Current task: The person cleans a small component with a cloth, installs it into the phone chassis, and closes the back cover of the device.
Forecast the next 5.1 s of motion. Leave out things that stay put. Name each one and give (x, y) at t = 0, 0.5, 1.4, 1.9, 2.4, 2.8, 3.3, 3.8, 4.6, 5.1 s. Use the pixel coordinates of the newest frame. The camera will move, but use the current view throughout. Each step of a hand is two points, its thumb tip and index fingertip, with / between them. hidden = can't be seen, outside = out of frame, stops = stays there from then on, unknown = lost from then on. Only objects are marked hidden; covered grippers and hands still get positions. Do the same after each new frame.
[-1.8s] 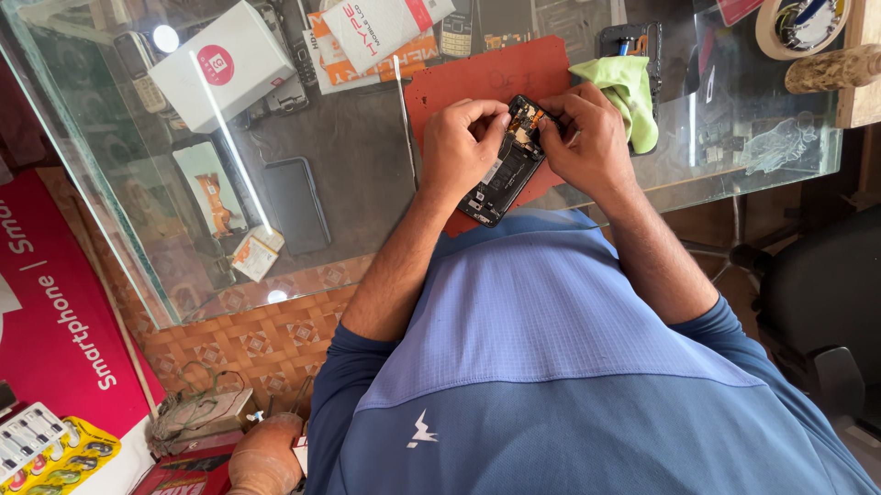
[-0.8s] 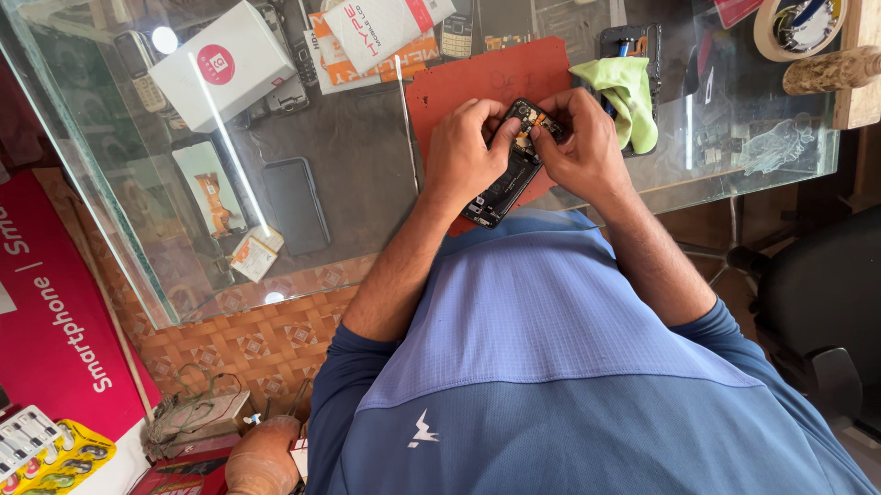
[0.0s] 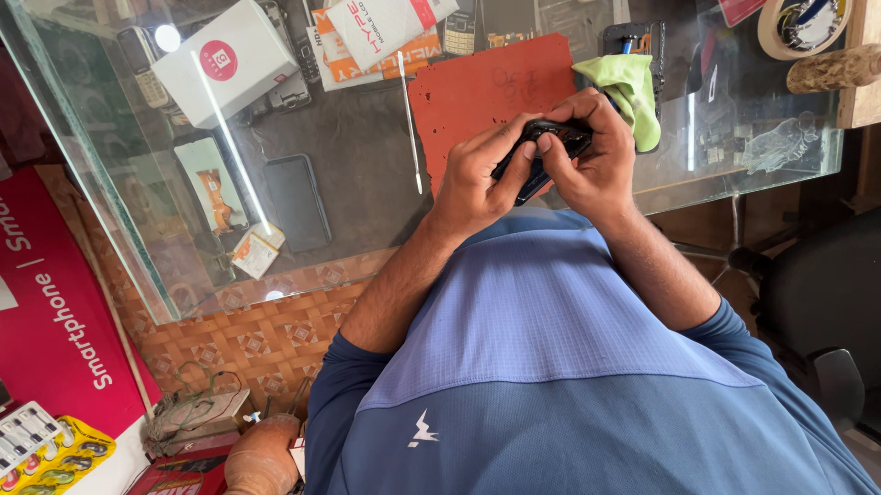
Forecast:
black smartphone with open back: (542, 153) (542, 152) (532, 161) (538, 162) (542, 155) (544, 154) (541, 151) (538, 160) (525, 168) (531, 144)
left hand: (532, 145)/(537, 114) (527, 145)/(534, 110) (515, 148)/(518, 109) (521, 154)/(522, 111) (530, 154)/(530, 112) (531, 159)/(530, 115) (527, 156)/(524, 113) (524, 160)/(524, 117) (511, 151)/(511, 115) (511, 149)/(513, 110)
right hand: (549, 135)/(558, 121) (539, 134)/(555, 121) (553, 141)/(555, 109) (544, 139)/(556, 109) (544, 137)/(561, 114) (549, 141)/(562, 108) (538, 141)/(559, 110) (541, 138)/(555, 118) (527, 133)/(542, 114) (541, 96)/(550, 85)

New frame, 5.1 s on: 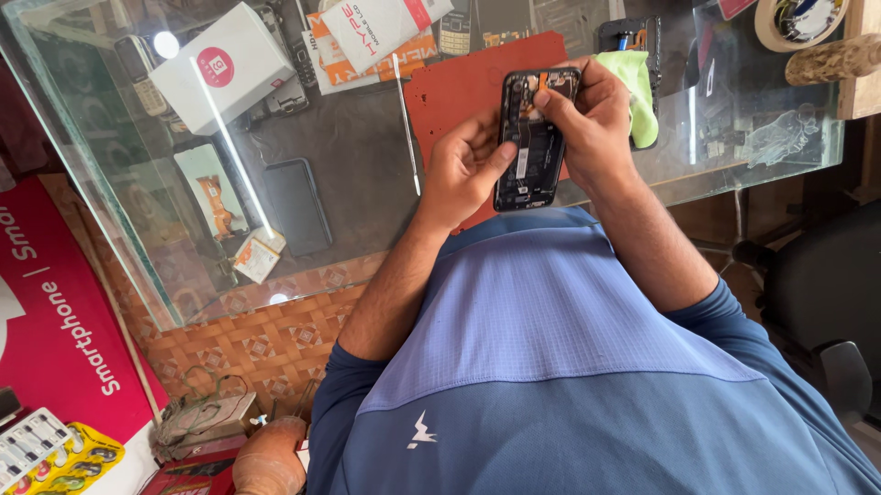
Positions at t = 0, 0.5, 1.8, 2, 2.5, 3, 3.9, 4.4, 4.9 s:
black smartphone with open back: (533, 139) (504, 120) (513, 130) stops
left hand: (513, 144)/(515, 106) (494, 132)/(498, 106) (501, 143)/(491, 133) (506, 146)/(495, 138) (507, 148)/(497, 138) (508, 148)/(495, 138) (513, 154)/(499, 141) (512, 157)/(493, 146) (512, 160)/(490, 159)
right hand: (542, 91)/(550, 80) (520, 114)/(510, 90) (538, 114)/(541, 107) (539, 112)/(543, 105) (545, 112)/(545, 103) (541, 112)/(546, 100) (546, 112)/(548, 100) (551, 122)/(549, 105) (541, 120)/(546, 110)

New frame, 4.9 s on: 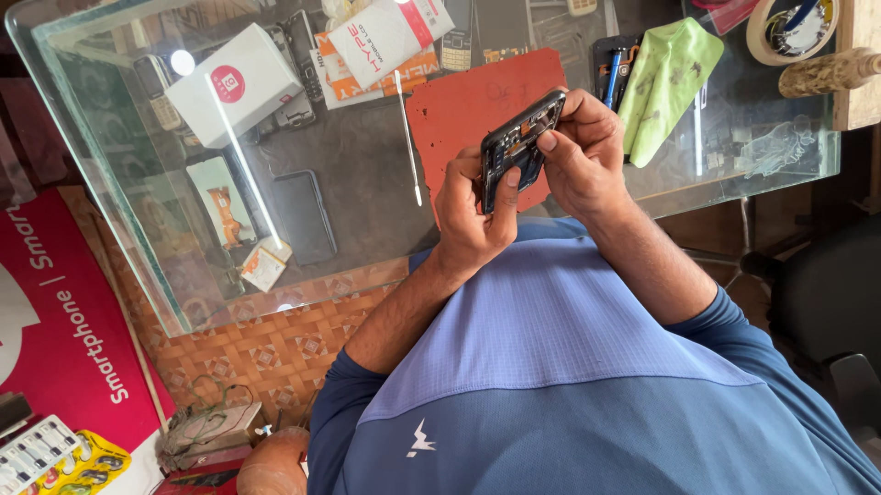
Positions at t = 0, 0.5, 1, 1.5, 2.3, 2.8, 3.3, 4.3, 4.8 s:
black smartphone with open back: (519, 147) (524, 166) (529, 166) (482, 130) (486, 151) (493, 145) stops
left hand: (515, 173)/(492, 172) (516, 186)/(492, 185) (522, 186)/(501, 181) (475, 142)/(468, 139) (475, 101)/(461, 102) (492, 92)/(475, 100) stops
right hand: (543, 134)/(548, 124) (549, 157)/(553, 146) (552, 155)/(554, 145) (523, 143)/(508, 132) (522, 147)/(520, 139) (521, 153)/(520, 136) (516, 157)/(514, 138) (519, 151)/(517, 134) (521, 151)/(521, 133)

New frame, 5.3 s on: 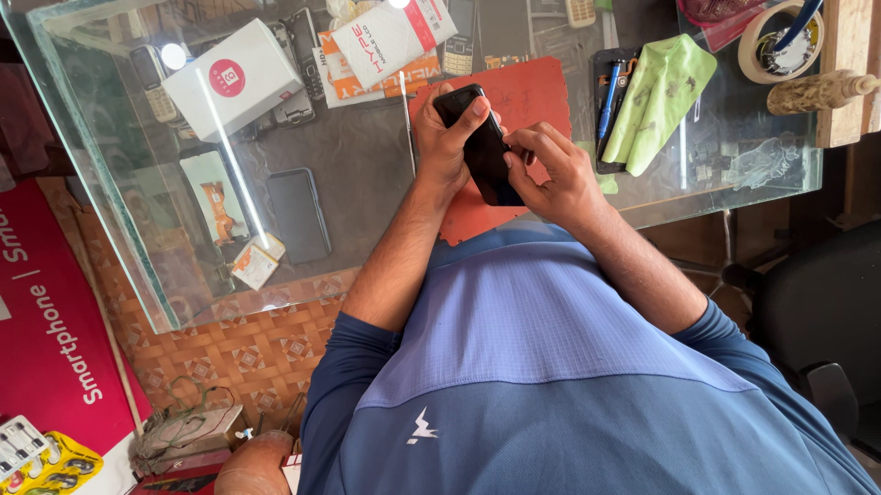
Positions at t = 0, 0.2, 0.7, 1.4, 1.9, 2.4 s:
left hand: (485, 95)/(464, 101) (486, 92)/(463, 99) (490, 86)/(468, 91) (491, 90)/(488, 80) (475, 96)/(484, 83) (471, 124)/(451, 89)
right hand: (511, 158)/(511, 140) (512, 157)/(512, 137) (512, 156)/(510, 137) (527, 146)/(528, 118) (530, 147)/(526, 121) (525, 140)/(521, 118)

